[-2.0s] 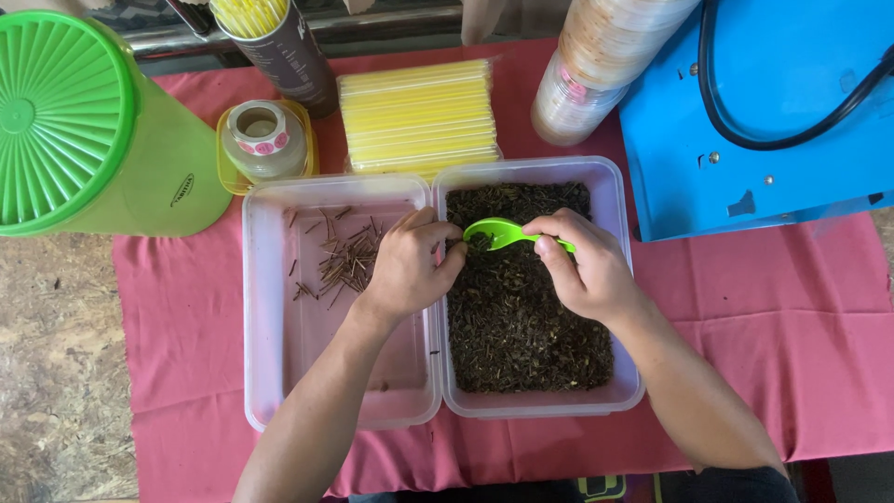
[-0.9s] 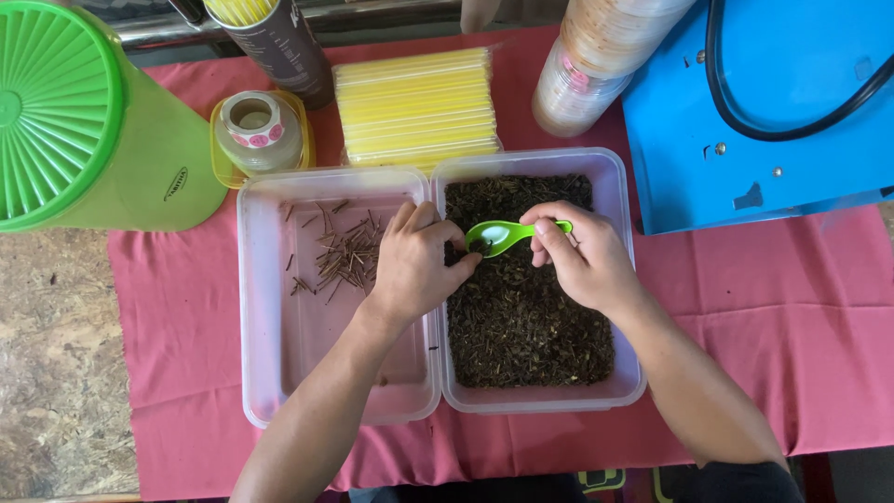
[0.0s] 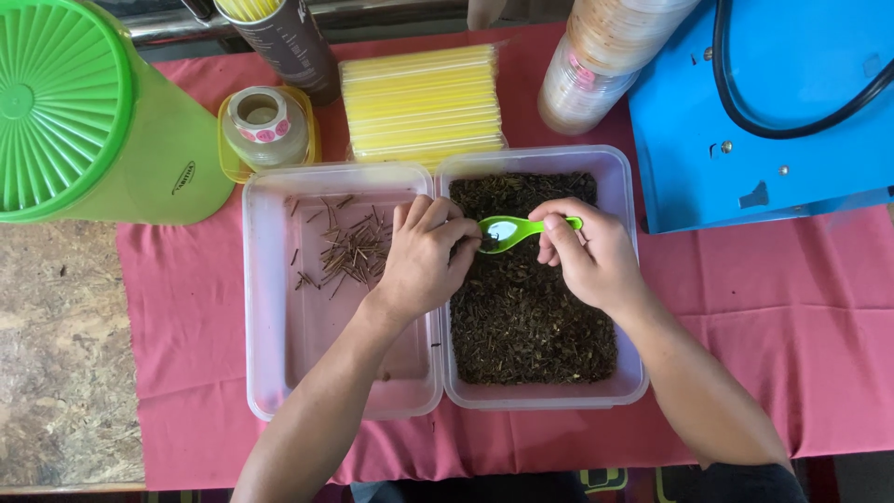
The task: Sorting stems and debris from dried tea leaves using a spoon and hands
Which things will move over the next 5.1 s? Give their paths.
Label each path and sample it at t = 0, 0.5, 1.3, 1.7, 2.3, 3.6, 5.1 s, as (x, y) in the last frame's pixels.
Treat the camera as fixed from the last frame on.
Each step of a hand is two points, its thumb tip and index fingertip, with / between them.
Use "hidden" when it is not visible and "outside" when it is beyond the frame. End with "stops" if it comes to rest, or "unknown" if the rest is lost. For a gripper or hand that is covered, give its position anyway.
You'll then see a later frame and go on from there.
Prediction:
green plastic spoon: (521, 229) (506, 230) (508, 218) (506, 278) (522, 235) (518, 245) (553, 195)
left hand: (476, 246)/(474, 239) (395, 242)/(401, 236) (384, 265)/(383, 255) (451, 241)/(455, 232) (448, 241)/(455, 237) stops
right hand: (549, 217)/(533, 220) (529, 240)/(518, 234) (542, 234)/(521, 216) (528, 279)/(514, 274) (541, 233)/(531, 223) (537, 234)/(525, 237) (564, 210)/(558, 192)

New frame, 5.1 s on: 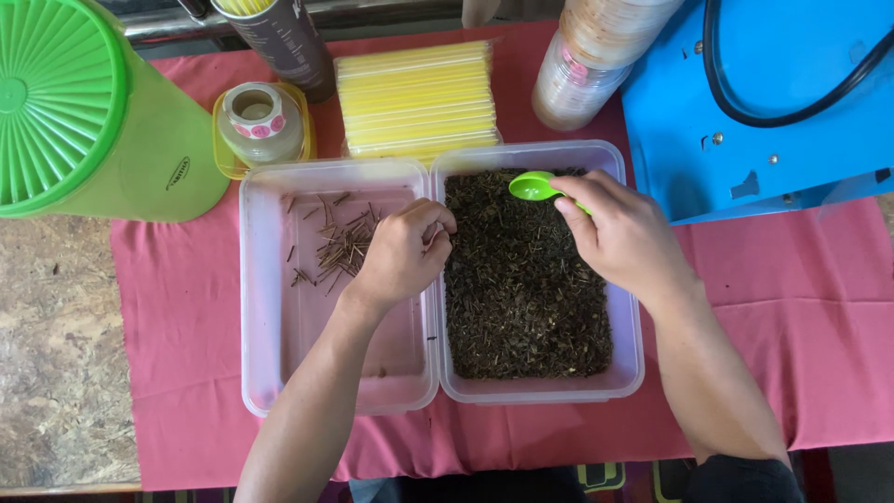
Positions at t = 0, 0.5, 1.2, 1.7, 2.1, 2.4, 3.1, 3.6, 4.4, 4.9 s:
green plastic spoon: (546, 187) (530, 204) (545, 205) (512, 221) (512, 218) (508, 205) (500, 227) (569, 184) (513, 254) (572, 187)
left hand: (444, 236)/(454, 233) (442, 236)/(452, 233) (446, 235)/(456, 232) (475, 241)/(454, 238) (461, 232)/(454, 240) (447, 228)/(443, 238) (337, 259)/(333, 248) (474, 233)/(461, 232) (464, 225)/(455, 228) (461, 227)/(454, 232)
right hand: (557, 201)/(551, 185) (543, 204)/(541, 198) (575, 187)/(560, 198) (543, 209)/(528, 210) (540, 209)/(527, 208) (525, 222)/(519, 211) (530, 236)/(517, 223) (576, 205)/(574, 183) (532, 261)/(524, 260) (584, 198)/(581, 189)

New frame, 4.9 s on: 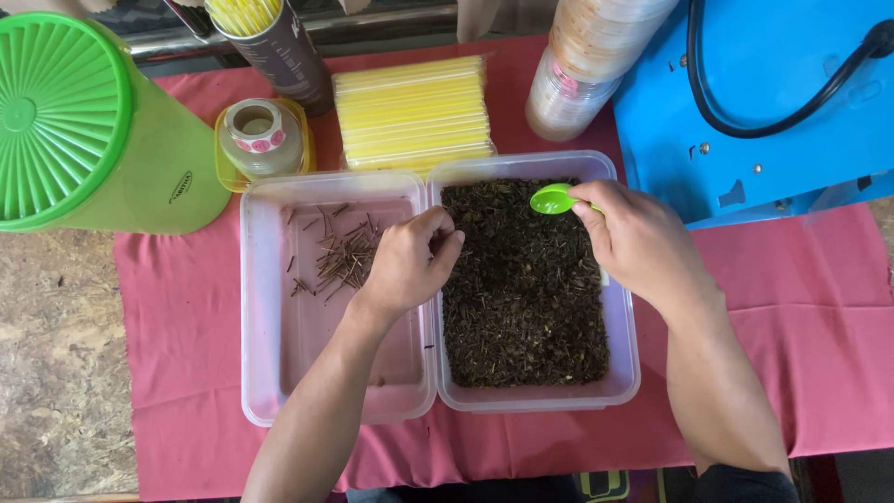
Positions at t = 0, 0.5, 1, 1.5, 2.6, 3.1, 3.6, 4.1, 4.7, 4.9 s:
green plastic spoon: (563, 198) (548, 237) (549, 223) (531, 235) (512, 237) (516, 241) (529, 239) (527, 226) (517, 239) (517, 239)
left hand: (456, 238)/(449, 242) (455, 239)/(447, 246) (456, 240)/(447, 245) (457, 238)/(448, 245) (455, 239)/(450, 243) (457, 240)/(456, 242) (458, 238)/(462, 235) stops
right hand: (574, 209)/(572, 200) (536, 233)/(536, 245) (567, 220)/(559, 223) (542, 233)/(539, 247) (526, 229)/(522, 242) (536, 223)/(528, 238) (551, 227)/(544, 235) (546, 225)/(544, 231) (538, 220)/(534, 231) (541, 218)/(536, 230)

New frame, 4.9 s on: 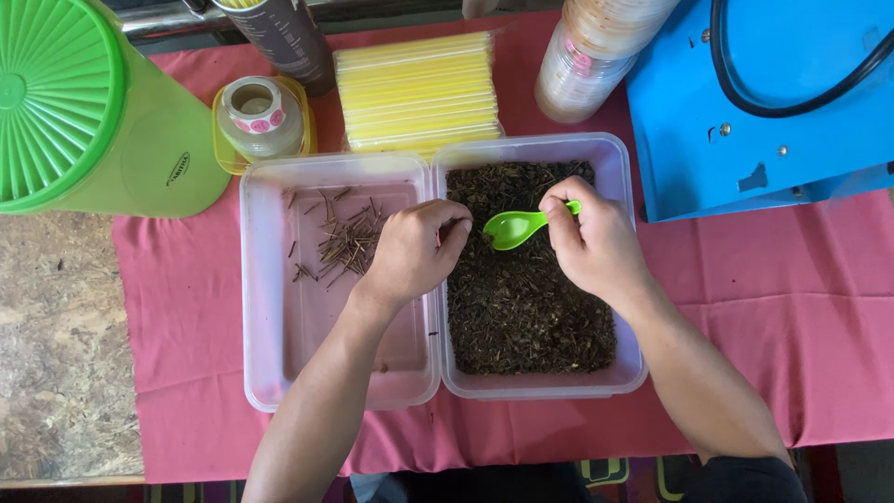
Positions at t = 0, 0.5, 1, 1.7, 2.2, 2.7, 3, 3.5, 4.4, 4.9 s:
green plastic spoon: (527, 224) (527, 215) (522, 219) (566, 204) (515, 249) (494, 266) (515, 223) (525, 219) (504, 223) (513, 218)
left hand: (465, 224)/(472, 216) (468, 221)/(471, 220) (469, 230)/(467, 229) (440, 209)/(439, 227) (448, 208)/(446, 225) (445, 205)/(446, 224) (445, 205)/(446, 224) (448, 208)/(451, 217) (353, 238)/(353, 236) (408, 241)/(397, 237)
right hand: (552, 201)/(546, 215) (561, 188)/(549, 203) (553, 199)/(542, 209) (589, 209)/(582, 193) (526, 245)/(526, 244) (512, 270)/(498, 261) (529, 230)/(521, 228) (539, 227)/(527, 215) (530, 227)/(515, 220) (543, 214)/(529, 204)

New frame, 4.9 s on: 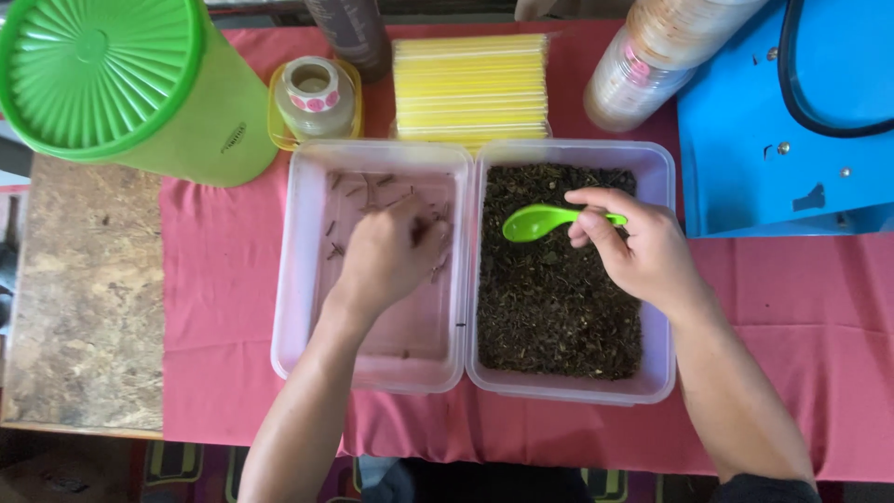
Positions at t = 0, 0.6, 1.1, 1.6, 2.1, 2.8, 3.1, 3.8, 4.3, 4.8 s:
green plastic spoon: (552, 218) (531, 225) (540, 228) (554, 245) (562, 231) (576, 215) (550, 228) (588, 209) (554, 218) (604, 241)
left hand: (441, 232)/(430, 227) (482, 223)/(465, 231) (485, 227)/(468, 237) (493, 226)/(476, 239) (503, 227)/(491, 231) (503, 227)/(502, 225) (501, 230)/(499, 226) (503, 234)/(504, 225) stops
right hand: (583, 216)/(569, 206) (558, 237)/(539, 225) (560, 239)/(546, 228) (566, 234)/(552, 244) (582, 219)/(569, 224) (592, 210)/(581, 214) (557, 245)/(558, 244) (600, 223)/(590, 206) (556, 229)/(558, 226) (605, 245)/(613, 255)

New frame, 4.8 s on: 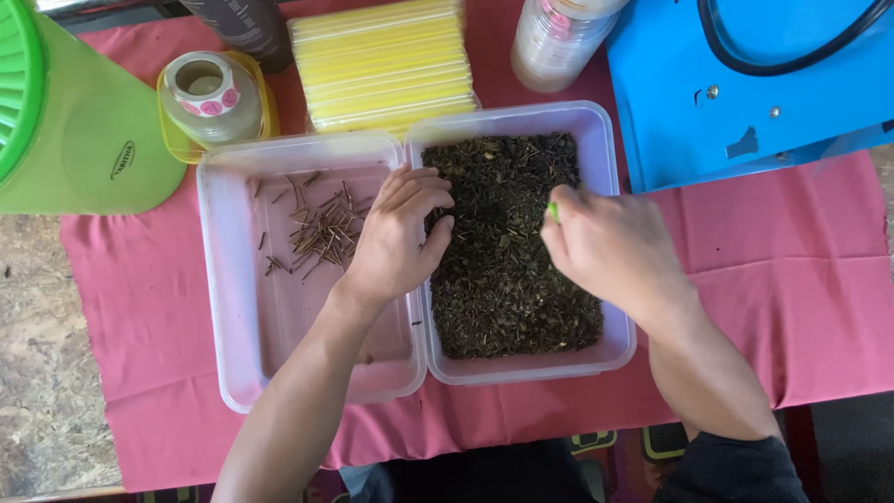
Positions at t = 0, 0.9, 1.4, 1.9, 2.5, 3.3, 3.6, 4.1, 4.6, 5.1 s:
green plastic spoon: (553, 211) (521, 227) (507, 204) (511, 175) (496, 223) (501, 219) (508, 209) (503, 214) (522, 202) (513, 230)
left hand: (451, 218)/(453, 205) (429, 209)/(451, 203) (436, 209)/(455, 198) (438, 210)/(453, 198) (452, 225)/(451, 218) (445, 217)/(454, 216) (455, 218)/(452, 220) (463, 217)/(449, 222) (459, 207)/(445, 218) (444, 204)/(442, 214)
right hand: (554, 216)/(564, 224) (511, 196)/(529, 219) (509, 187)/(507, 203) (523, 179)/(521, 182) (509, 213)/(504, 222) (512, 192)/(506, 206) (528, 182)/(518, 202) (516, 188)/(512, 206) (535, 214)/(533, 211) (528, 192)/(527, 214)

